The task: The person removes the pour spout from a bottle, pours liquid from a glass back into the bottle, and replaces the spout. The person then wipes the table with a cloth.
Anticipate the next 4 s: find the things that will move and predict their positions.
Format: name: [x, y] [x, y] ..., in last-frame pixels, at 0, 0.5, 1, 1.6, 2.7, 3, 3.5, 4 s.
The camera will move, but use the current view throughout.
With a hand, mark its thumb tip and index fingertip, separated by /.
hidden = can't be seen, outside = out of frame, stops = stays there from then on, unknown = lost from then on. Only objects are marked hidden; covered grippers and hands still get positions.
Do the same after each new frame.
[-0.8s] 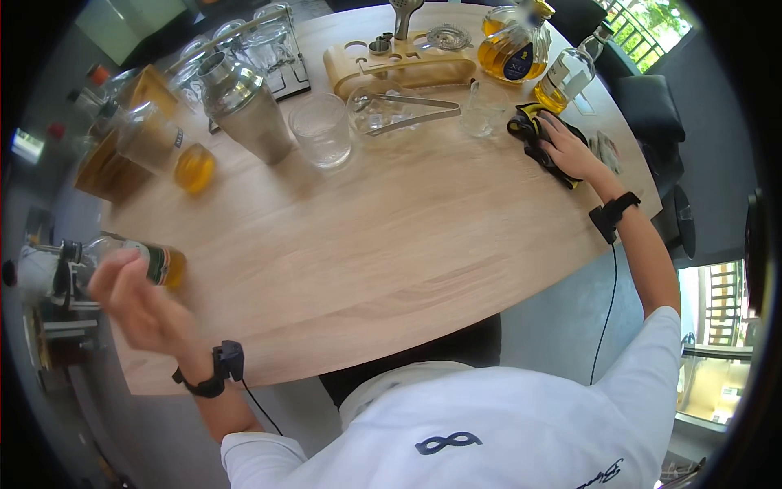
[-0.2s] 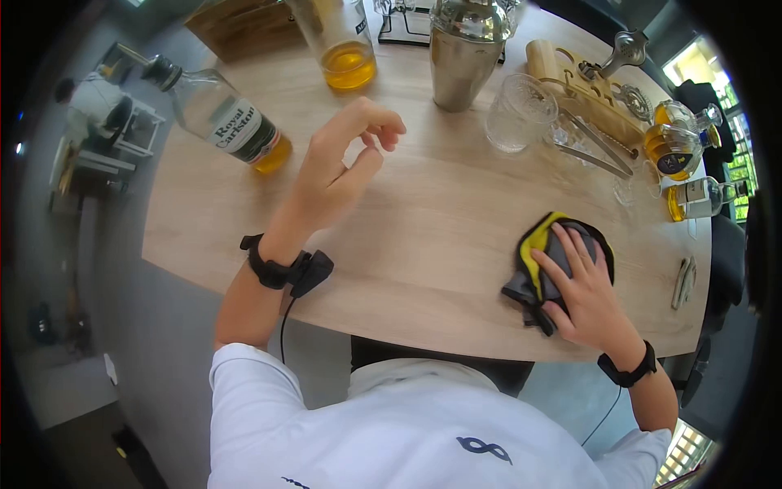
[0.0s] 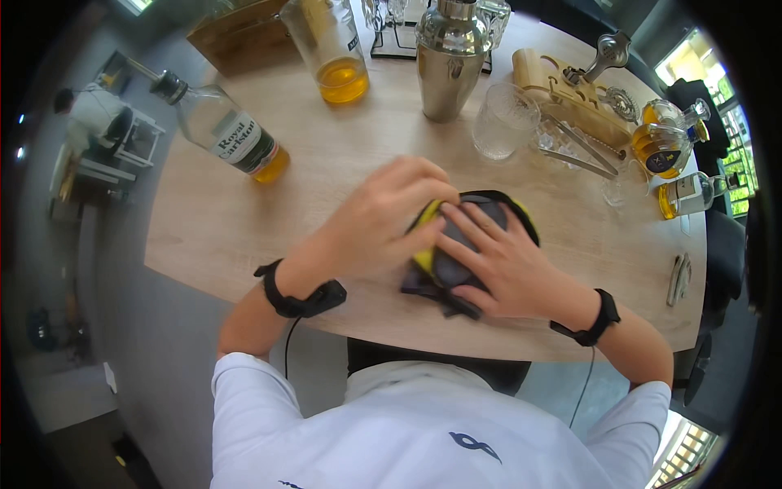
gray and yellow cloth: [469, 251] [449, 243] [417, 182] [345, 197] [569, 250] [586, 240] [597, 217] [595, 207]
small clear glass: [623, 186] [623, 186] [623, 186] [623, 186] [623, 186] [626, 183] [645, 186] [652, 192]
left hand: [428, 217]/[447, 194] [453, 298]/[467, 230] [434, 207]/[433, 148] [360, 203]/[342, 149] [575, 286]/[591, 226] [594, 273]/[607, 215] [609, 240]/[614, 188] [612, 224]/[607, 169]
right hand: [461, 289]/[437, 232] [563, 277]/[554, 234] [603, 273]/[596, 253] [585, 301]/[577, 284] [628, 196]/[653, 184] [630, 191]/[655, 173] [644, 194]/[667, 181] [653, 206]/[671, 190]

